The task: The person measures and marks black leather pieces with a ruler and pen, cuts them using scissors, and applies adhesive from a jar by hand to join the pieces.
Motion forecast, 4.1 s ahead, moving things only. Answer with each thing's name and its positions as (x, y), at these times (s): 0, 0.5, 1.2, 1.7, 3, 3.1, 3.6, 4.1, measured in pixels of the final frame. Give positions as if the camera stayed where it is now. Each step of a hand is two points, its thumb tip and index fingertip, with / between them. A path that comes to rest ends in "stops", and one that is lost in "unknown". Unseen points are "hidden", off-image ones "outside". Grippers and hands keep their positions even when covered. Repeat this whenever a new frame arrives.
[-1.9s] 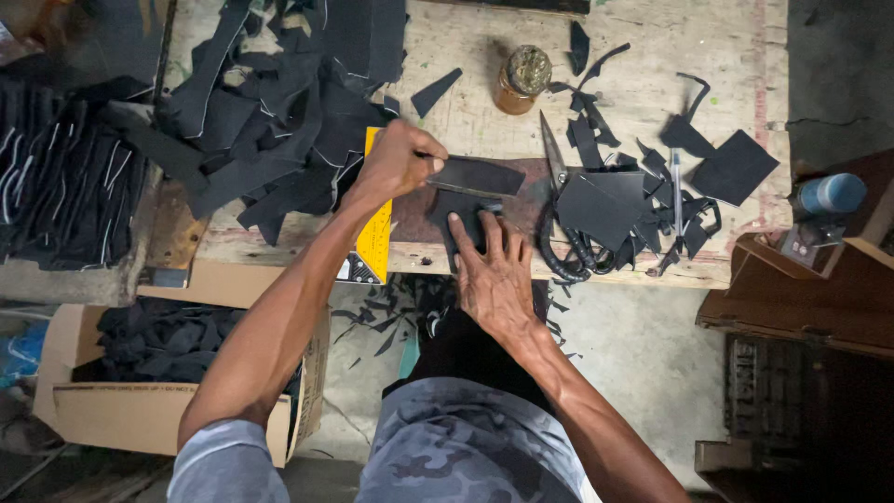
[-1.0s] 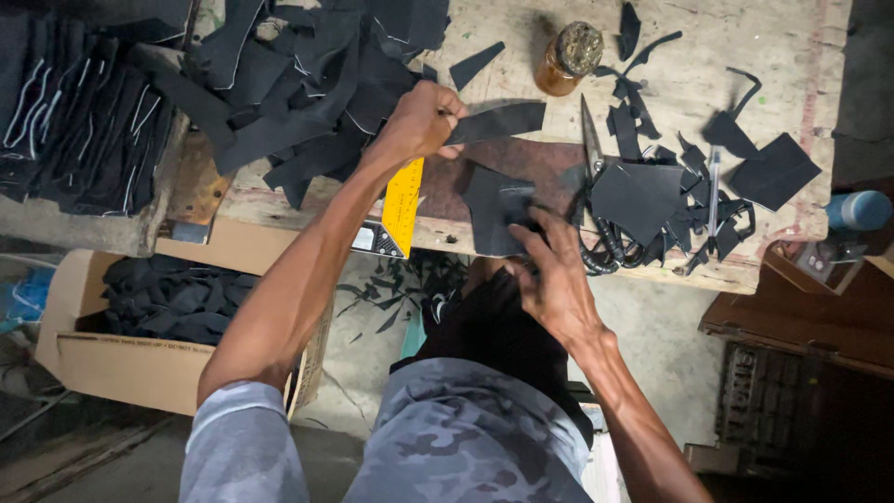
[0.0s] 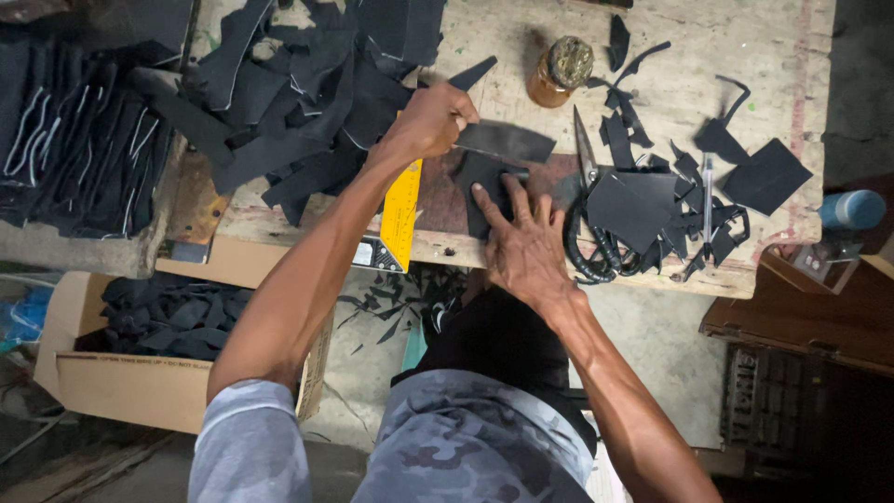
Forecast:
long black leather strip: (504, 141) (504, 151) (509, 148) (506, 155) (501, 159) (501, 158) (510, 155) (522, 116)
left hand: (462, 123)/(473, 117) (454, 131)/(471, 124) (472, 154)/(478, 132) (472, 164)/(486, 142) (473, 133)/(482, 124) (473, 132)/(483, 124) (487, 143)/(495, 133) (491, 116)/(500, 105)
right hand: (496, 245)/(479, 189) (497, 248)/(477, 190) (507, 232)/(490, 191) (532, 221)/(523, 191) (491, 255)/(483, 190) (487, 255)/(482, 191) (483, 247)/(487, 183) (489, 247)/(493, 185)

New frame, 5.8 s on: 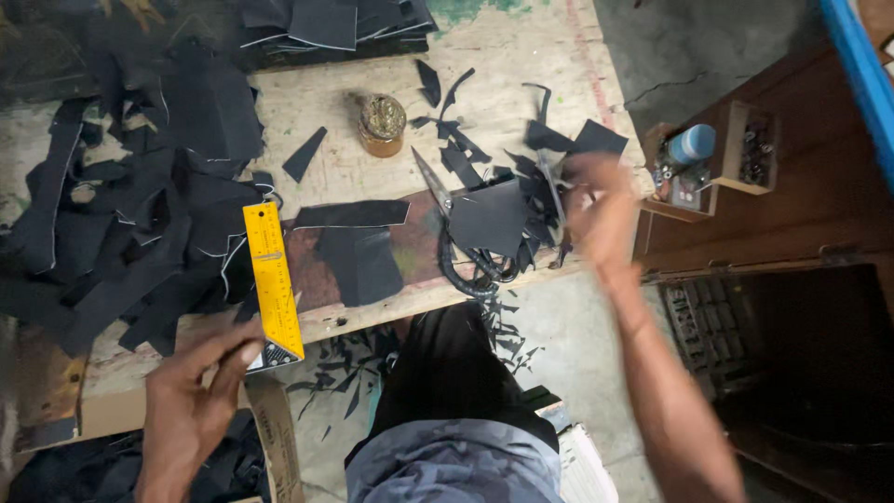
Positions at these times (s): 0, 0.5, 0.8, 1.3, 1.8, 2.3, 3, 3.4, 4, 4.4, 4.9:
long black leather strip: (351, 214) (351, 214) (351, 214) (351, 214) (351, 214) (351, 214) (351, 214) (351, 214) (351, 214) (351, 214) (352, 248)
curved black leather panel: (360, 264) (360, 264) (360, 264) (360, 264) (360, 264) (360, 264) (360, 264) (360, 264) (360, 264) (339, 260) (398, 280)
angular black leather panel: (598, 142) (595, 150) (634, 139) (415, 220) (388, 238) (376, 215) (346, 221) (253, 228) (248, 226) (265, 222) (291, 221)
left hand: (254, 352)/(254, 330) (287, 365)/(288, 345) (311, 356)/(312, 337) (353, 216)/(360, 195) (318, 220)/(330, 205) (365, 258)/(362, 223) (322, 257)/(332, 225) (235, 250)/(240, 242) (221, 233)/(207, 196) (231, 228)/(231, 198) (262, 217)/(250, 189)
right hand: (586, 190)/(575, 179) (620, 151)/(643, 129) (670, 153)/(689, 128) (453, 239)/(466, 185) (416, 248)/(419, 206) (407, 244)/(420, 226) (376, 258)/(388, 216) (392, 242)/(389, 216) (380, 226)/(375, 202) (336, 302)/(348, 237) (424, 294)/(414, 257)

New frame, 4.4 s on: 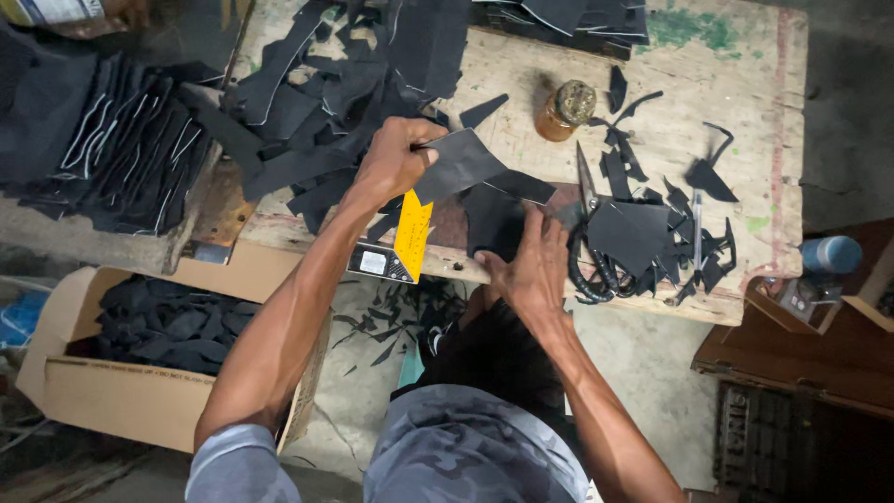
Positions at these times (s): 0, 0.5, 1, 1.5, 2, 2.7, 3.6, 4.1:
long black leather strip: (517, 183) (513, 219) (541, 221) (560, 224) (473, 105) (484, 130) (494, 179) (504, 119)
curved black leather panel: (496, 224) (537, 263) (556, 272) (546, 286) (653, 242) (653, 250) stops
angular black leather panel: (455, 165) (473, 173) (486, 164) (475, 174) (475, 174) (485, 185) (512, 219) (522, 214)
left hand: (432, 157)/(442, 133) (455, 160)/(457, 133) (466, 156)/(468, 143) (536, 239)/(537, 218) (473, 127)/(458, 104) (481, 164)/(474, 134) (490, 199)/(487, 175) (485, 153)/(489, 105)
right hand: (481, 256)/(527, 205) (565, 283)/(574, 247) (575, 288)/(574, 250) (570, 291)/(563, 257) (684, 268)/(707, 225) (596, 306)/(598, 283) (507, 253)/(512, 213) (510, 255)/(520, 211)

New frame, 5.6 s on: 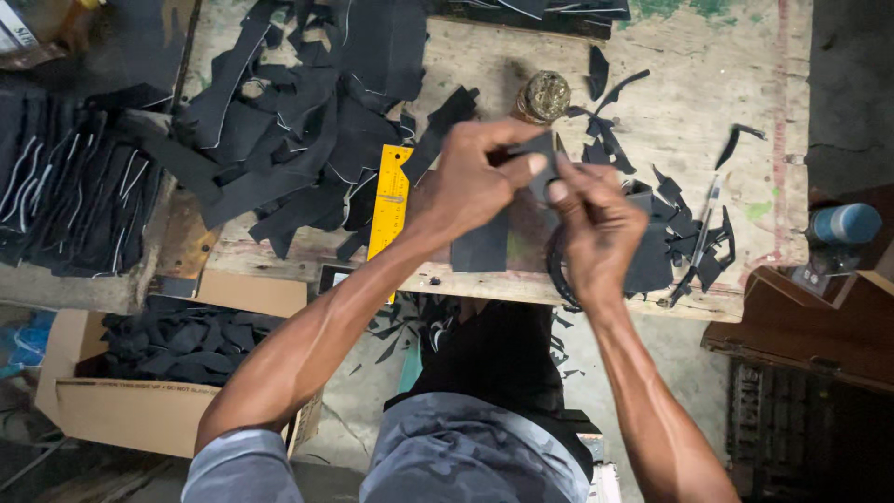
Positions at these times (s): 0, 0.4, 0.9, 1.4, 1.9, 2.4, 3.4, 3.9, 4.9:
small pointed black leather scrap: (535, 161) (466, 165) (473, 180) (478, 182) (481, 188) (486, 186) (486, 157) (487, 187) (485, 191)
left hand: (542, 166)/(547, 138) (475, 157)/(487, 127) (478, 166)/(489, 149) (483, 172)/(492, 154) (477, 173)/(478, 161) (488, 170)/(502, 159) (470, 161)/(465, 155) (464, 187)/(464, 175) (461, 183)/(465, 175)
right hand: (547, 189)/(557, 160) (490, 231)/(485, 201) (467, 246)/(466, 209) (467, 250)/(471, 213) (460, 275)/(473, 216) (453, 284)/(474, 221) stops

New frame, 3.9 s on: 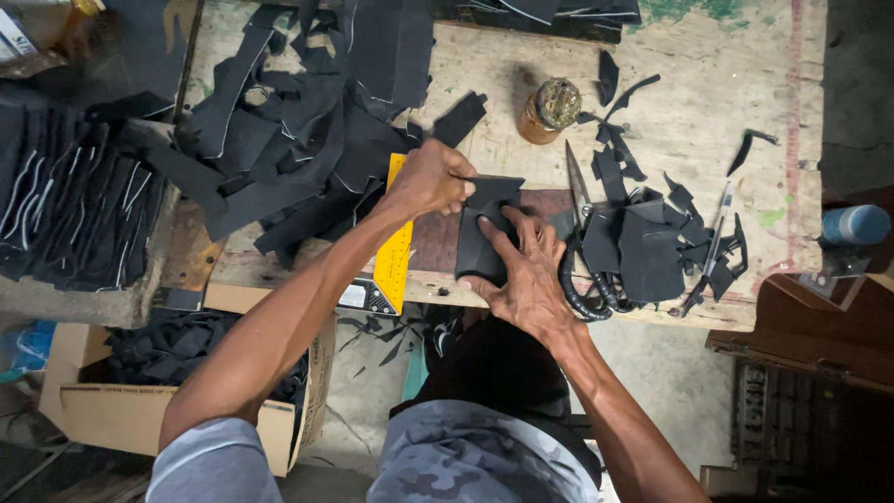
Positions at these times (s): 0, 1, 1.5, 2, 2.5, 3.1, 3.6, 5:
right hand: (463, 289)/(483, 223) (460, 288)/(482, 224) (463, 289)/(482, 226) (474, 276)/(484, 221) (473, 275)/(493, 205) (472, 277)/(497, 209) (469, 277)/(488, 220) (483, 294)/(488, 221)

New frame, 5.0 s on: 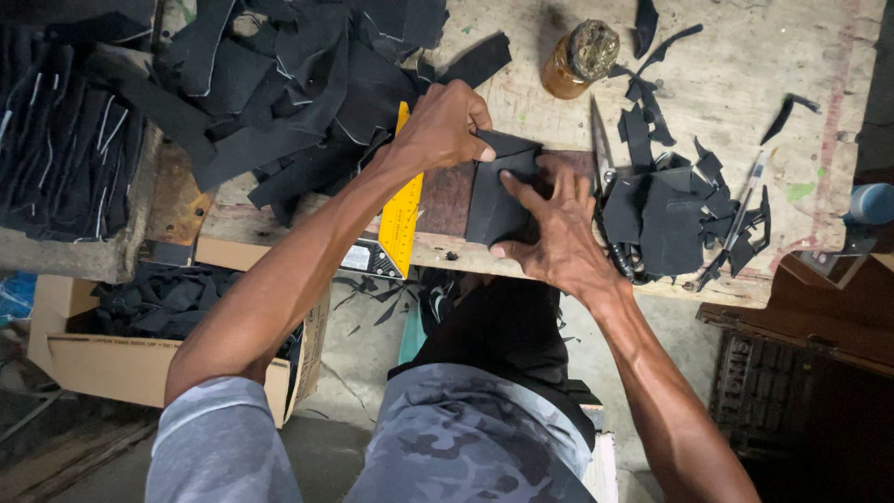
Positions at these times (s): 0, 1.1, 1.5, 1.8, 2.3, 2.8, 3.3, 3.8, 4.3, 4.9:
small pointed black leather scrap: (506, 145) (504, 145) (504, 146) (504, 144) (502, 147) (505, 147) (504, 147) (505, 150) (531, 148) (524, 142)
clear ballpoint pen: (740, 211) (740, 211) (740, 211) (740, 211) (740, 211) (740, 211) (740, 211) (740, 211) (740, 211) (776, 188)
left hand: (488, 157)/(482, 129) (482, 142)/(484, 130) (482, 142)/(484, 131) (483, 139)/(483, 128) (466, 117)/(474, 116) (483, 138)/(487, 130) (484, 135)/(488, 130) (482, 136)/(489, 133) (513, 139)/(516, 130) (759, 223)/(755, 217)
right hand: (495, 260)/(505, 181) (484, 237)/(497, 176) (484, 238)/(497, 179) (484, 238)/(495, 179) (485, 239)/(493, 181) (485, 238)/(494, 178) (486, 238)/(492, 180) (488, 241)/(491, 177) (498, 237)/(504, 172) (502, 228)/(506, 164)

